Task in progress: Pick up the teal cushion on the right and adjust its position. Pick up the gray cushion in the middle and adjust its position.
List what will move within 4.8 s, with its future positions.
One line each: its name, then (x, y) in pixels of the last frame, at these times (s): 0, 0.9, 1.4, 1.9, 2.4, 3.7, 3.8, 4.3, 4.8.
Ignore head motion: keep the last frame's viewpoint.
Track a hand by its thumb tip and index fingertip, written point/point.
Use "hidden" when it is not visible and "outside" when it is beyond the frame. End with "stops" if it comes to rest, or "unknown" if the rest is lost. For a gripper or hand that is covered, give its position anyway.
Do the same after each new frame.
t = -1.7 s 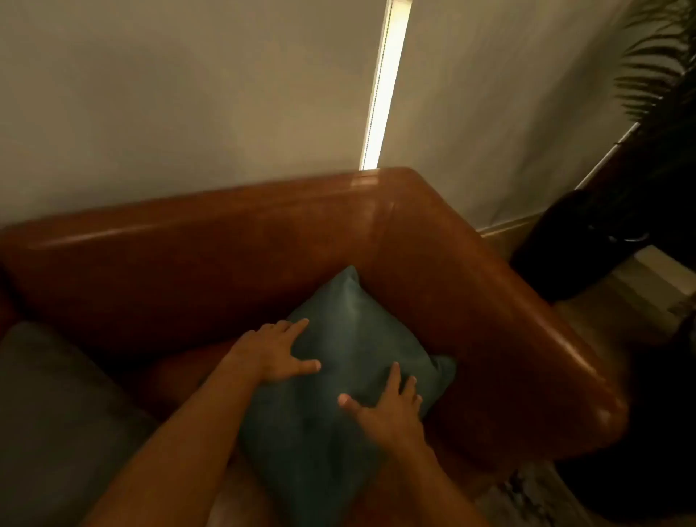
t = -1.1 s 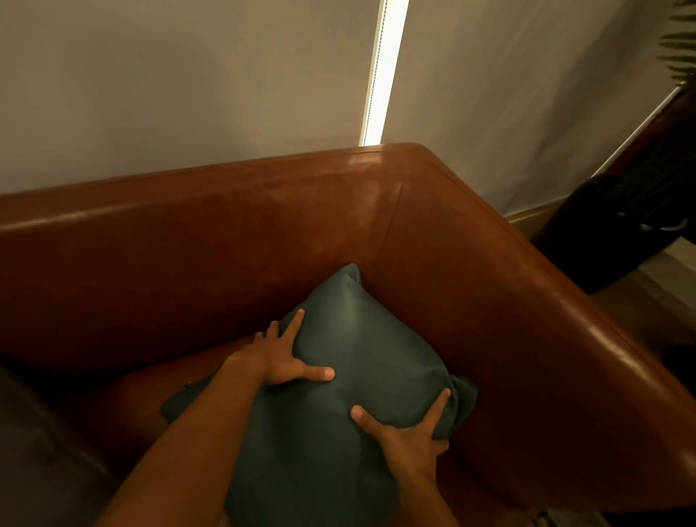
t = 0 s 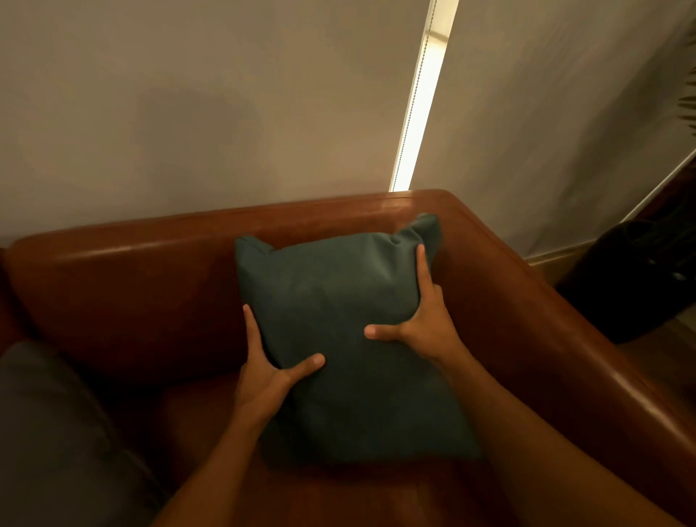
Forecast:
teal cushion: (350, 348) (332, 337) (329, 332) (328, 328) (336, 330) (362, 311) stops
left hand: (325, 357)/(246, 301) (310, 318)/(265, 293) (289, 326)/(226, 305) (309, 322)/(261, 312) (294, 330)/(241, 308) outside outside outside outside
right hand: (363, 333)/(421, 245) (350, 293)/(383, 251) (376, 291)/(428, 257) (349, 299)/(401, 258) (353, 295)/(408, 245) outside/(22, 309) outside/(2, 320) outside outside/(37, 373)

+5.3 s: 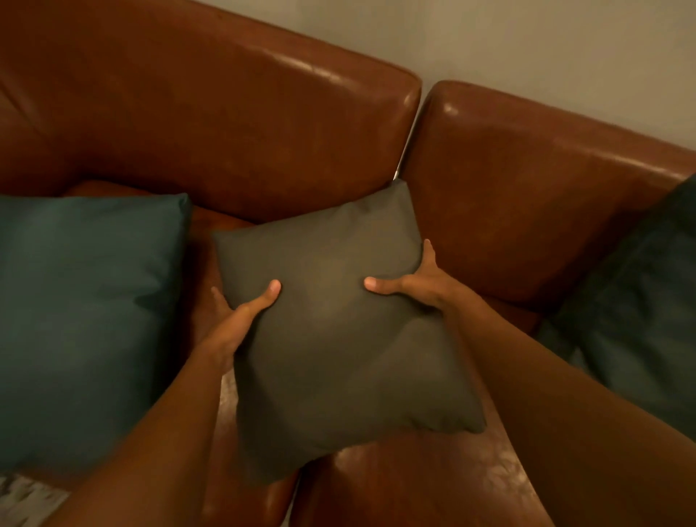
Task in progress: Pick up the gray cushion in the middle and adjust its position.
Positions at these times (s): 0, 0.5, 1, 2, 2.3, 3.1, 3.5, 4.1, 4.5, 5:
gray cushion: (339, 331) (342, 296) (388, 212) (408, 212) (410, 206) (405, 201) (405, 206) (400, 209) stops
left hand: (279, 282)/(222, 274) (296, 264)/(253, 242) (360, 189)/(272, 129) (369, 274)/(368, 144) (374, 270)/(392, 147) (377, 250)/(391, 137) (373, 218)/(351, 108) (370, 200)/(307, 82) (341, 195)/(312, 96) (160, 151)/(151, 92)
right hand: (362, 282)/(426, 242) (386, 276)/(441, 235) (465, 207)/(558, 184) (422, 231)/(530, 138) (395, 253)/(468, 153) (392, 235)/(453, 143) (473, 193)/(575, 144) (452, 188)/(543, 160) (457, 190)/(581, 150) (276, 136)/(302, 75)

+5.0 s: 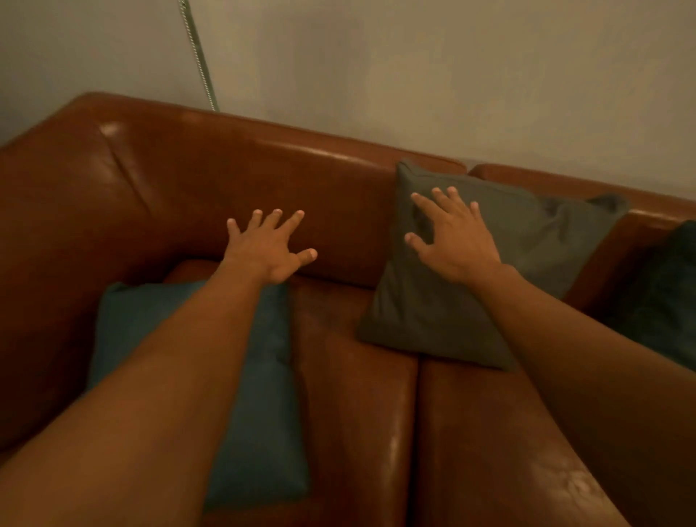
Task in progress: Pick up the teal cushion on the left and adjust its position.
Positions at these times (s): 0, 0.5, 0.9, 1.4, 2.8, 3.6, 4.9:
teal cushion: (207, 386) (207, 386) (207, 386) (196, 394) (211, 215) (214, 210) (212, 206)
left hand: (317, 248)/(300, 206) (203, 253)/(191, 216) (174, 309)/(155, 286) (141, 339)/(97, 321) (177, 211)/(113, 146) (193, 238)/(181, 141) (185, 182)/(118, 119)
right hand: (407, 233)/(416, 190) (269, 250)/(303, 208) (233, 304)/(278, 268) (190, 338)/(257, 308) (233, 209)/(309, 179) (225, 227)/(239, 139) (237, 166)/(309, 131)

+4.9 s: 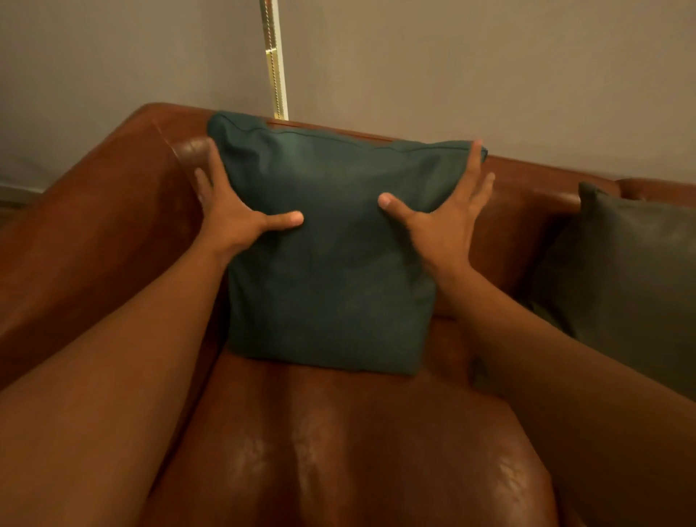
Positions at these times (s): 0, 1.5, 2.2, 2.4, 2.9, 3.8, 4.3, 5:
teal cushion: (335, 248) (372, 252) (335, 246) (359, 249) (335, 242) (336, 246) (343, 237) (339, 237)
left hand: (306, 220)/(214, 141) (317, 273)/(296, 231) (277, 262)/(260, 221) (293, 263)/(276, 219) (252, 181)/(240, 162) (315, 320)/(324, 212) (321, 294)/(328, 193) (302, 338)/(324, 248)
right hand: (382, 199)/(475, 150) (424, 274)/(459, 238) (386, 271)/(426, 235) (411, 276)/(448, 240) (409, 214)/(433, 197) (339, 321)/(360, 217) (342, 292)/(366, 200) (348, 342)/(352, 254)

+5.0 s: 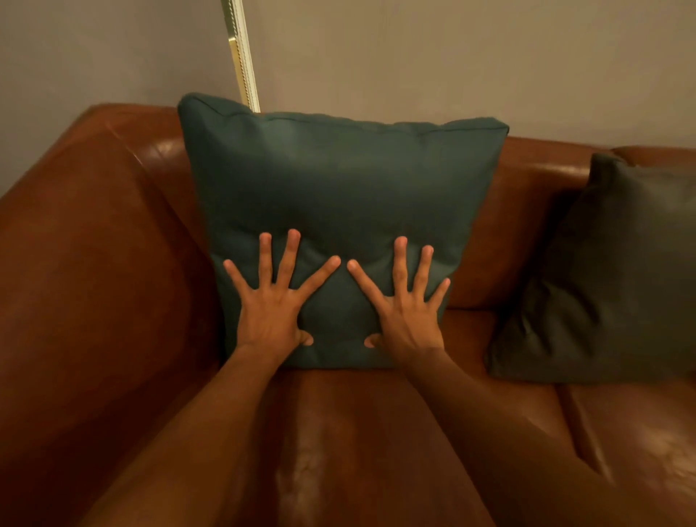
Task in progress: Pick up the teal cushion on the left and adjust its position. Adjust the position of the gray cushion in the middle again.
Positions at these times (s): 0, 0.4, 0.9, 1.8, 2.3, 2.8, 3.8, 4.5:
gray cushion: (614, 277) (614, 277) (614, 277) (614, 277) (628, 273) (658, 272) (666, 278) (624, 260)
teal cushion: (337, 237) (320, 253) stops
left hand: (312, 354)/(328, 252) (305, 344)/(329, 262) (499, 273)/(493, 192) (683, 283)/(565, 208) (653, 273)/(574, 226) (680, 274)/(604, 235) (685, 261)/(667, 182) (640, 333)/(677, 232)
right hand: (363, 351)/(359, 256) (396, 349)/(383, 263) (572, 288)/(577, 203) outside outside outside outside (665, 315)/outside

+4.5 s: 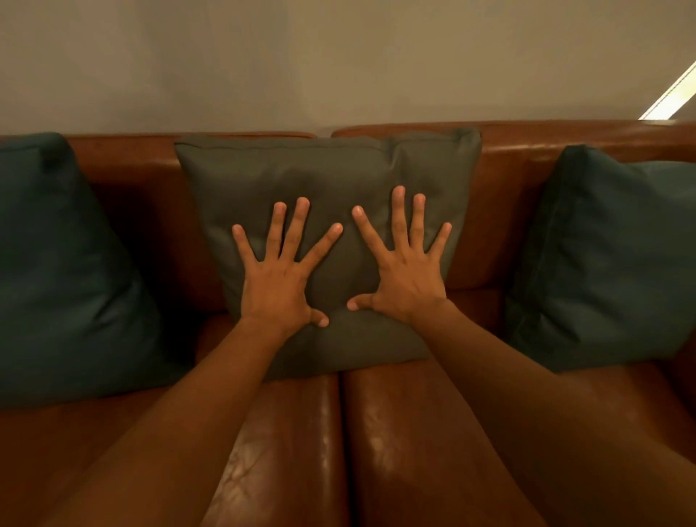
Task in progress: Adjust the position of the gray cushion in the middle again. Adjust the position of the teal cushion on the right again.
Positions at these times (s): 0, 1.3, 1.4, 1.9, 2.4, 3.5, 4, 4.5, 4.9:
gray cushion: (332, 250) (331, 250) (331, 252) (332, 265) stops
left hand: (329, 326)/(329, 221) (316, 349)/(299, 255) (313, 352)/(298, 258) (281, 334)/(272, 227) (284, 336)/(276, 213) (652, 287)/(638, 187) (673, 274)/(659, 190) (652, 246)/(565, 174) (628, 230)/(573, 204)
right hand: (343, 306)/(363, 205) (359, 326)/(423, 254) (364, 327)/(426, 253) (366, 315)/(396, 214) (360, 330)/(380, 223) (686, 264)/outside (678, 259)/outside outside outside

